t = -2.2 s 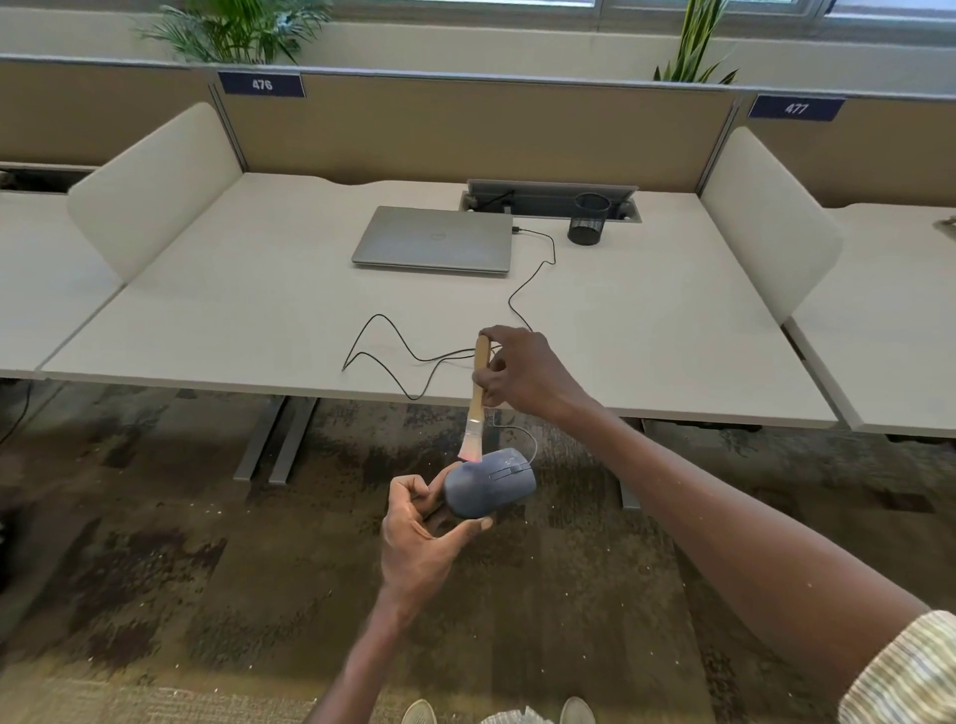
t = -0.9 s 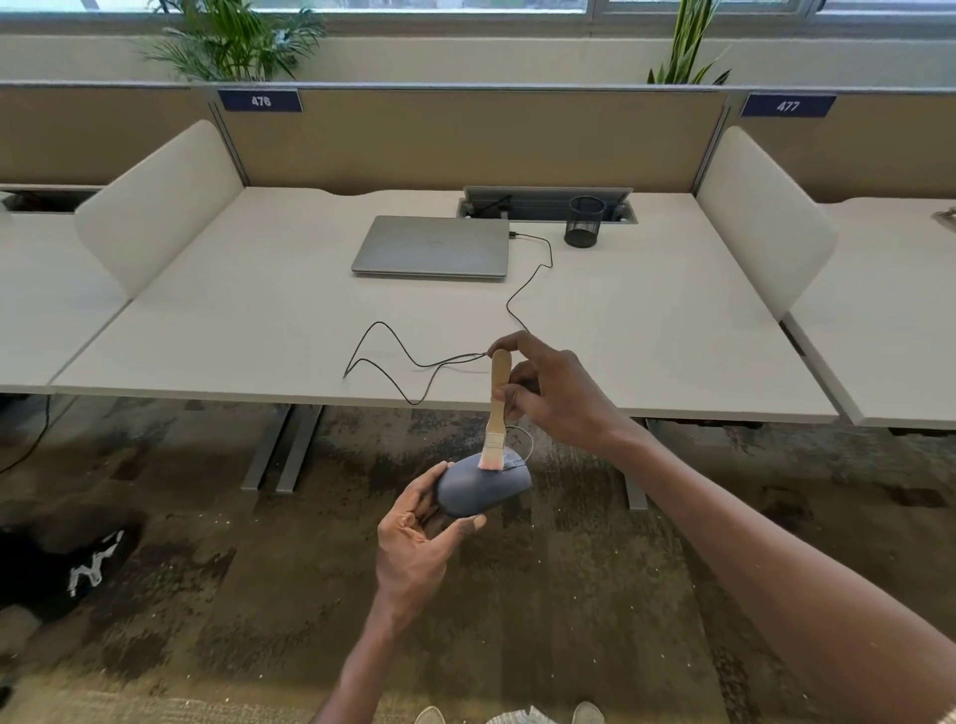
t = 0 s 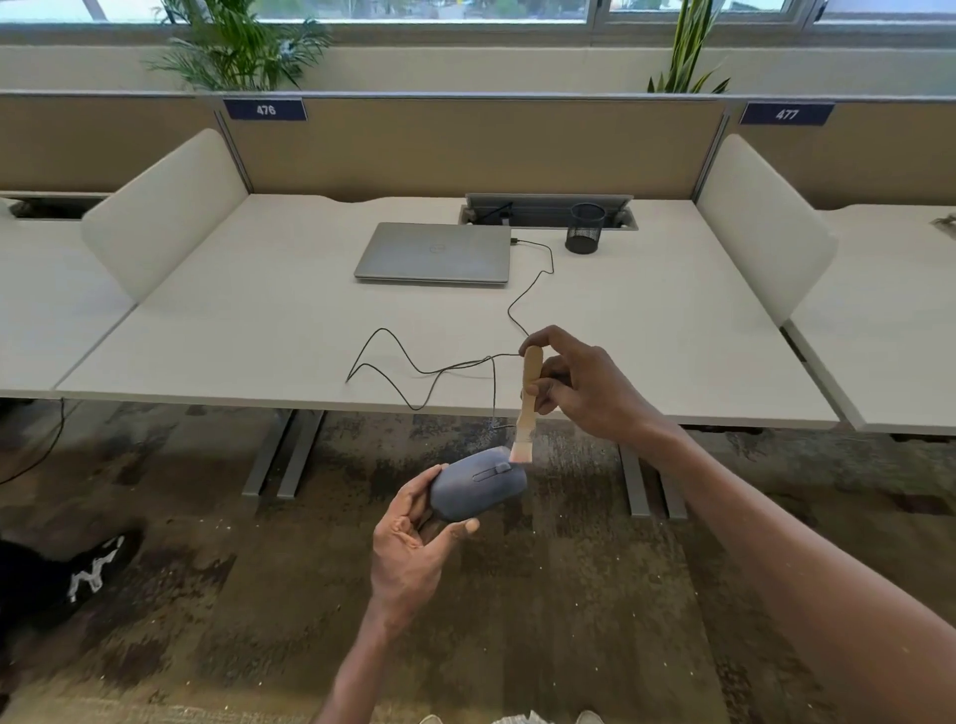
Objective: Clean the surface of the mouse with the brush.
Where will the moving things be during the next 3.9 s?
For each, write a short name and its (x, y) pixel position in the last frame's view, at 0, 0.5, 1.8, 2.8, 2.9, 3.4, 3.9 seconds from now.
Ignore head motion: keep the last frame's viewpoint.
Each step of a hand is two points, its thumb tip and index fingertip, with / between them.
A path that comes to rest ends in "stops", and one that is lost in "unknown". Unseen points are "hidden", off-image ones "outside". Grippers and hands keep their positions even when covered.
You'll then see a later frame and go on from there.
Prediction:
dark blue wired mouse: (478, 484) (483, 484) (472, 468) (469, 460) (469, 461) (477, 462) (478, 462)
small wooden brush: (527, 405) (499, 388) (517, 395) (519, 398) (518, 385) (483, 400) (460, 396)
left hand: (472, 528)/(438, 470) (476, 529)/(445, 470) (467, 509)/(435, 454) (462, 505)/(430, 449) (461, 507)/(431, 451) (465, 506)/(433, 450) (470, 509)/(431, 448)
right hand: (540, 382)/(525, 357) (513, 368)/(502, 338) (539, 371)/(516, 351) (544, 378)/(521, 359) (547, 373)/(528, 350) (486, 379)/(486, 339) (459, 372)/(454, 323)

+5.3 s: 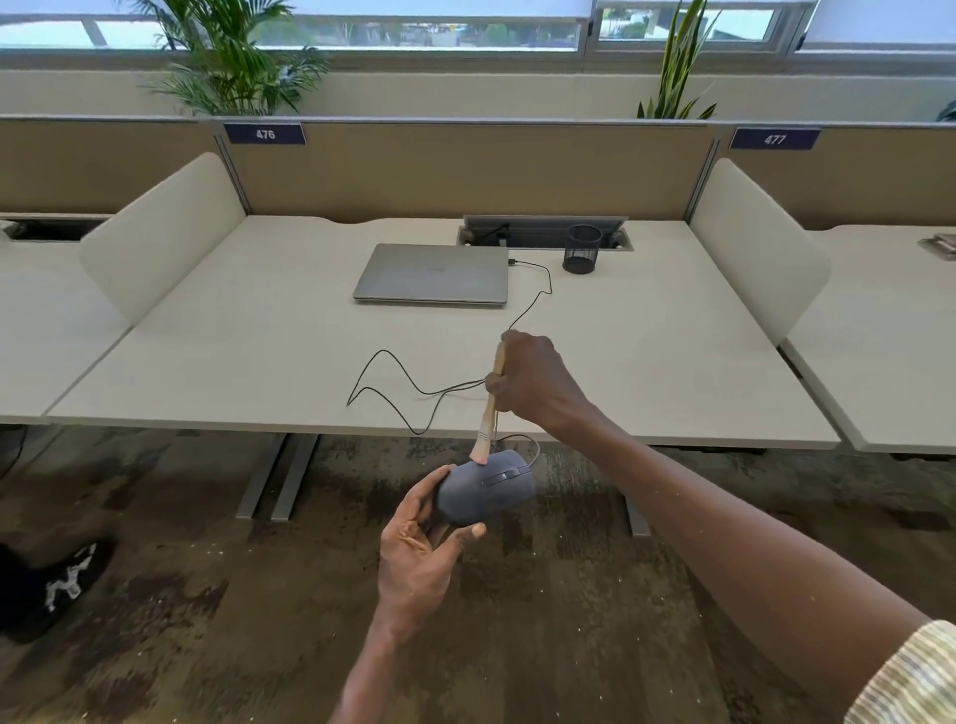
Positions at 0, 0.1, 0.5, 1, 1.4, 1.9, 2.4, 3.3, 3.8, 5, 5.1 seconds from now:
dark blue wired mouse: (485, 487) (483, 490) (487, 482) (473, 493) (459, 477) (458, 464) (454, 458) (472, 468) stops
small wooden brush: (490, 403) (511, 403) (460, 398) (400, 458) (458, 468) (459, 441) (538, 417) (517, 387) (545, 397) (548, 442) (551, 434)
left hand: (478, 529)/(447, 471) (476, 532)/(444, 472) (477, 527)/(433, 462) (485, 516)/(451, 482) (467, 511)/(410, 459) (460, 502)/(409, 445) (452, 495)/(409, 444) (468, 511)/(433, 452) stops
right hand: (502, 378)/(508, 370) (518, 375)/(525, 365) (453, 372)/(435, 326) (418, 439)/(359, 428) (462, 442)/(443, 453) (462, 426)/(472, 405) (547, 403)/(561, 386) (523, 366)/(531, 327) (559, 377)/(566, 345) (580, 434)/(563, 422) (575, 424)/(569, 408)

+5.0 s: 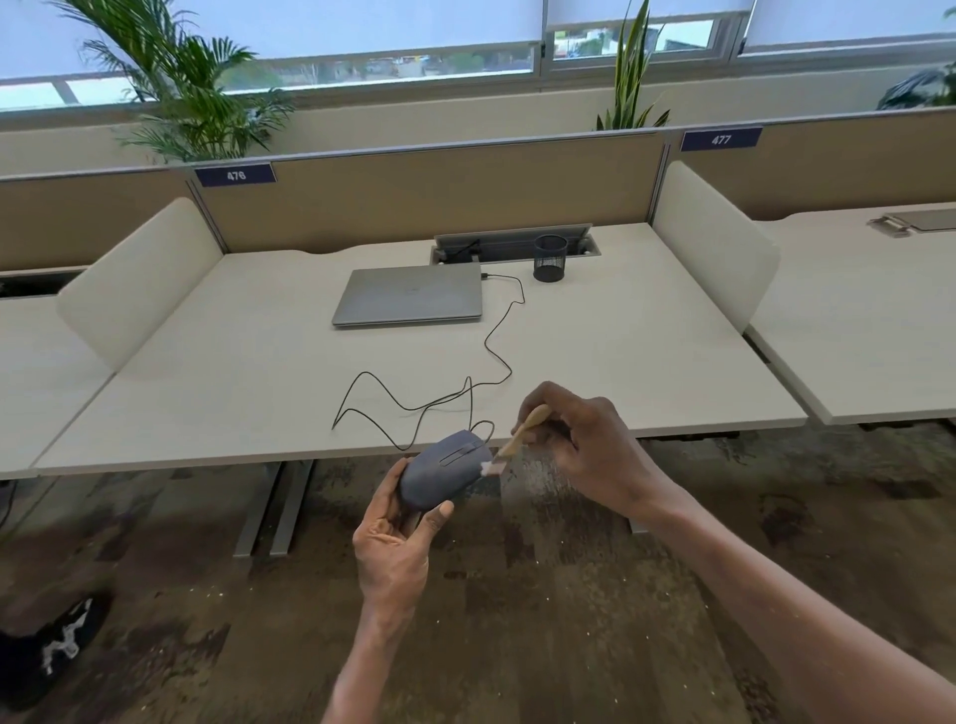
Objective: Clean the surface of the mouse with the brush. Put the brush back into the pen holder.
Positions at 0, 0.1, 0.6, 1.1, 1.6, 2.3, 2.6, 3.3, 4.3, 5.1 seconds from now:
dark blue wired mouse: (445, 470) (448, 471) (448, 466) (457, 466) (496, 454) (563, 386) (553, 346) (541, 296) (554, 294) (552, 293)
small wooden brush: (515, 440) (517, 433) (543, 426) (561, 437) (631, 439) (658, 369) (631, 327) (591, 231) (555, 245) (551, 252)
left hand: (446, 513)/(407, 463) (450, 514)/(410, 463) (449, 508)/(410, 459) (457, 508)/(419, 458) (505, 491)/(452, 458) (584, 413)/(535, 397) (575, 370)/(529, 357) (562, 312)/(522, 308) (579, 310)/(540, 304) (580, 311)/(545, 299)
right hand: (545, 431)/(527, 420) (539, 422)/(530, 406) (558, 409)/(568, 395) (573, 421)/(585, 401) (641, 426)/(652, 409) (670, 359)/(676, 343) (642, 317)/(645, 299) (612, 212)/(602, 216) (564, 225)/(557, 230) (551, 231)/(552, 229)

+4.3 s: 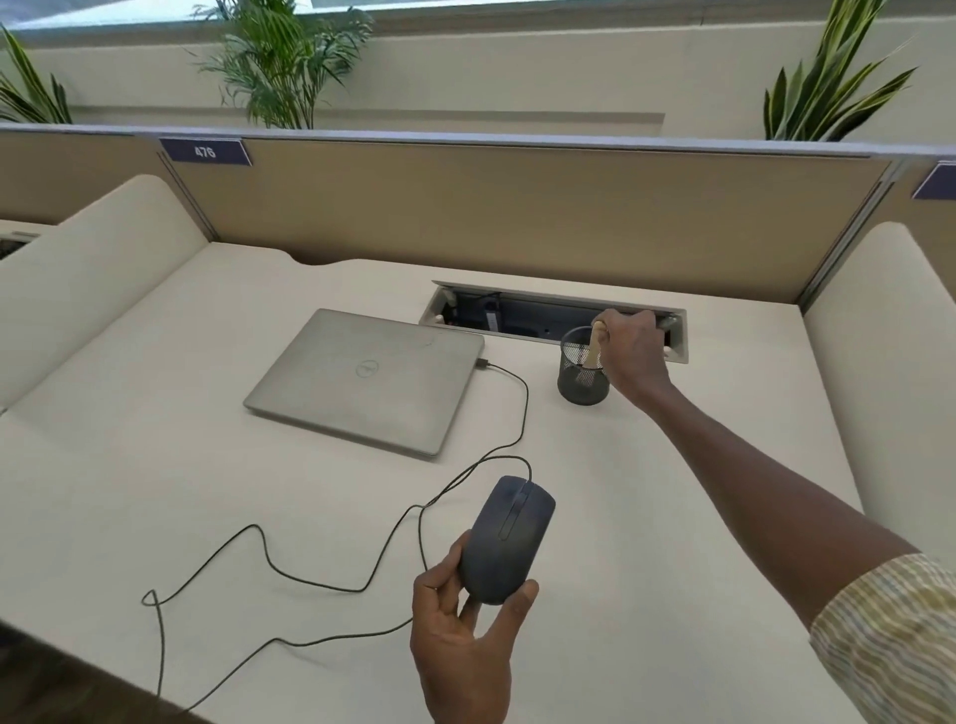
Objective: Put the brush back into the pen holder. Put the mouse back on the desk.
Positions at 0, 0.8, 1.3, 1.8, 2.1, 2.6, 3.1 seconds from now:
dark blue wired mouse: (506, 539) (507, 532) (502, 513) (510, 525) (526, 537) (539, 534) (539, 540)
left hand: (538, 605)/(473, 554) (544, 600)/(483, 549) (531, 564)/(468, 523) (535, 580)/(471, 541) (502, 568)/(492, 536) (513, 552)/(514, 528) (512, 555)/(532, 543)
right hand: (614, 331)/(601, 333) (595, 328)/(602, 317) (597, 414)/(599, 405) (529, 539)/(531, 508) (548, 546)/(540, 529) (558, 546)/(546, 534) (558, 548)/(559, 567)

